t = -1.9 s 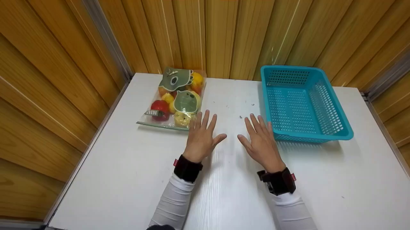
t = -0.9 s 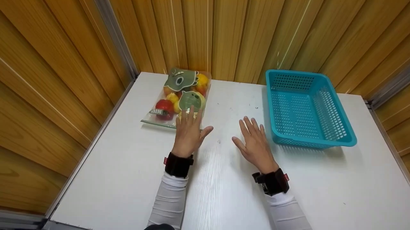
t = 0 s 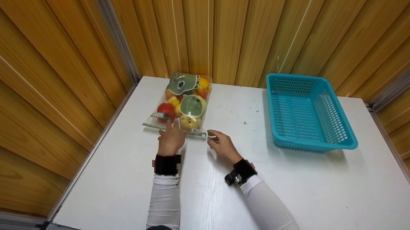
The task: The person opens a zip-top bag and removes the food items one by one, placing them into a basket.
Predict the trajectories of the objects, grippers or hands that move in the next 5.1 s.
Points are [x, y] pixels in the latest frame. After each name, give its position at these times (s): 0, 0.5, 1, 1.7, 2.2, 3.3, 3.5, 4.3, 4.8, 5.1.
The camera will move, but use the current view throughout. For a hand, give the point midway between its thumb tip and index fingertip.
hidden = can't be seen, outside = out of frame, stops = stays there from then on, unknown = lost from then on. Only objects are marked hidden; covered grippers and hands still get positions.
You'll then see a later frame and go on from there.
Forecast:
clear zip-top bag with green dinosaur print: [183, 105] [183, 105] [188, 105] [203, 107] [217, 108] [235, 114] [234, 115] [233, 118] stops
pale yellow pear: [188, 123] [189, 122] [197, 121] [212, 121] [224, 119] [238, 123] [238, 124] [236, 131] stops
left hand: [185, 127] [189, 130] [191, 130] [201, 132] [210, 127] [226, 128] [226, 126] [218, 126] stops
right hand: [212, 138] [208, 138] [216, 137] [236, 133] [252, 132] [263, 138] [263, 137] [260, 136] [262, 139] [263, 140]

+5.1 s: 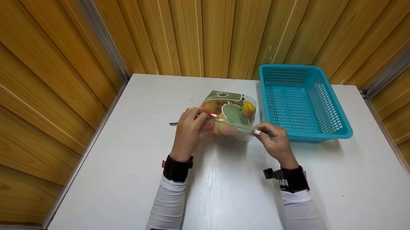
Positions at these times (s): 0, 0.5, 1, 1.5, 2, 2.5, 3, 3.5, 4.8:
left hand: [214, 123] [208, 127] [210, 126] [233, 132] [248, 140] [249, 140] [250, 140] [249, 139] [243, 138]
right hand: [258, 134] [251, 135] [242, 140] [242, 136] [241, 140] [245, 141] stops

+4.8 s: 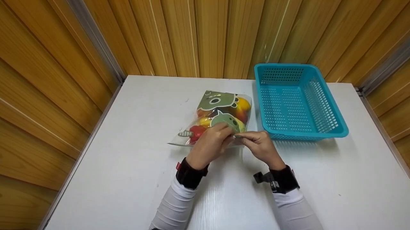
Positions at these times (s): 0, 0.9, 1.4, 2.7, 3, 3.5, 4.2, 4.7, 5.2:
left hand: [238, 139] [234, 138] [233, 137] [229, 136] [228, 135] [226, 135] [224, 135] stops
right hand: [240, 140] [241, 138] [242, 138] [247, 135] [248, 135] stops

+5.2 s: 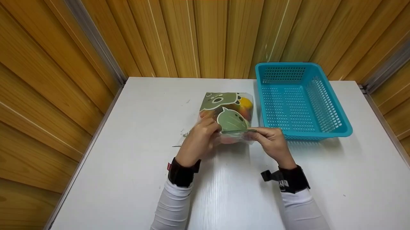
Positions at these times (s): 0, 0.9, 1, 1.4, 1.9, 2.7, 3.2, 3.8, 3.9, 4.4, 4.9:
left hand: [223, 136] [222, 137] [222, 137] [222, 137] [221, 137] [215, 133] [213, 132] [212, 132] [211, 131] [206, 130] [203, 130]
right hand: [252, 134] [255, 133] [255, 133] [255, 133] [256, 133] [258, 132] stops

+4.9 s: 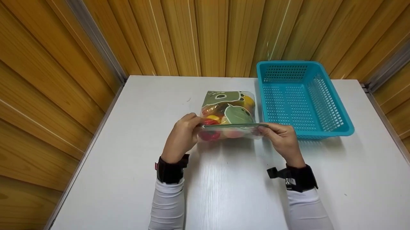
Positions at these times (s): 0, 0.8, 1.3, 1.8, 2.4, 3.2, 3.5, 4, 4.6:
left hand: [204, 128] [201, 128] [199, 128] [196, 128] [193, 127] [188, 126] [187, 126] [189, 129] [198, 128]

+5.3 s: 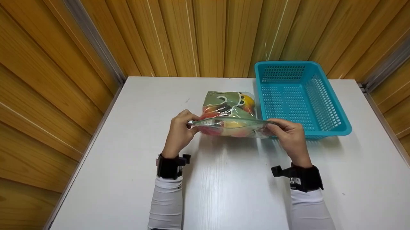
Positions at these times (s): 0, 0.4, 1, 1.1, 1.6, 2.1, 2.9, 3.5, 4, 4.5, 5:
pale yellow pear: [235, 127] [237, 127] [233, 146] [233, 146] [232, 144] [235, 143] [235, 143] [234, 143] [231, 146] stops
left hand: [205, 127] [207, 127] [209, 129] [209, 129] [208, 131] [205, 133] [208, 136] stops
right hand: [271, 125] [273, 126] [257, 149] [250, 153] [235, 150] [243, 141] [241, 145] [234, 144] stops

